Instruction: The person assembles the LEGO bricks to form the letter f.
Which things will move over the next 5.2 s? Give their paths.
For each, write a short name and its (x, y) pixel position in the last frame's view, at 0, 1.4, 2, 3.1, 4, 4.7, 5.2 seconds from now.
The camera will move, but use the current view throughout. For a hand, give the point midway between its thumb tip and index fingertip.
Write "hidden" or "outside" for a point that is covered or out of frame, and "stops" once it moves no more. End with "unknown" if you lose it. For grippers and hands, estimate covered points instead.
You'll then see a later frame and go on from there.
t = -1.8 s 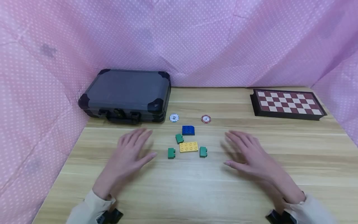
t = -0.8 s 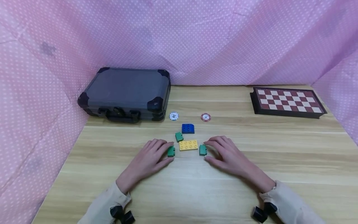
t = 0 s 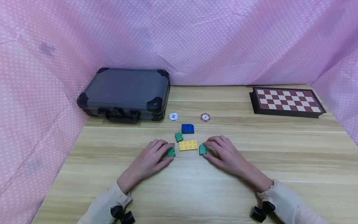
small green LEGO brick: (171, 152) (177, 155) (179, 155) (185, 156) stops
small green LEGO brick: (202, 149) (203, 150) (203, 150) (200, 152) (191, 155) stops
left hand: (172, 153) (177, 157) (179, 157) (184, 158) stops
right hand: (203, 151) (203, 151) (203, 151) (200, 153) (191, 158) (187, 157) (187, 156)

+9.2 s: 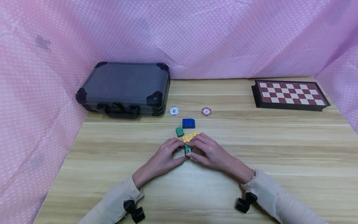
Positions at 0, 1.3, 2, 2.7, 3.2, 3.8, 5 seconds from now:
yellow LEGO plate: (191, 137) (191, 137) (192, 138) (194, 139) (193, 135) (192, 138) (190, 146)
right hand: (185, 152) (192, 144) (194, 139) (195, 140) (195, 137) (195, 140) (192, 149)

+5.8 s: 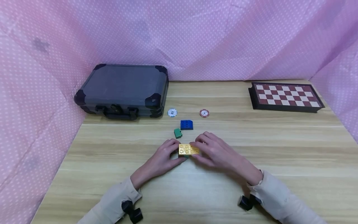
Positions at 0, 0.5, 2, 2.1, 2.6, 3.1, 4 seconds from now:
right hand: (190, 153) (190, 153) (183, 133) (182, 133) (182, 133) (180, 135) (179, 135)

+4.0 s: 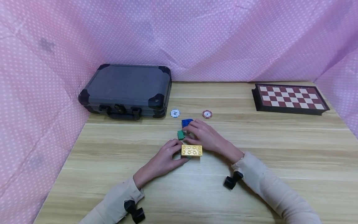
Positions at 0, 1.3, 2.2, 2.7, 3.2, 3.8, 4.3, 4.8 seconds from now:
small green LEGO brick: (181, 135) (185, 136) (197, 134) (194, 145) (192, 148) stops
right hand: (182, 136) (184, 138) (197, 137) (194, 147) (191, 150) (188, 150) stops

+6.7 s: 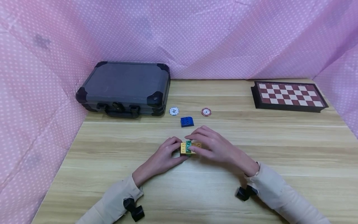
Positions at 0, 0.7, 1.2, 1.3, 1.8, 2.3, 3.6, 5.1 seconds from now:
blue LEGO brick: (187, 121) (187, 121) (187, 121) (187, 121) (187, 123) (187, 122) (190, 123) (195, 139)
right hand: (187, 145) (190, 129) (188, 124) (188, 124) (186, 123) (187, 123) (190, 123) (196, 140)

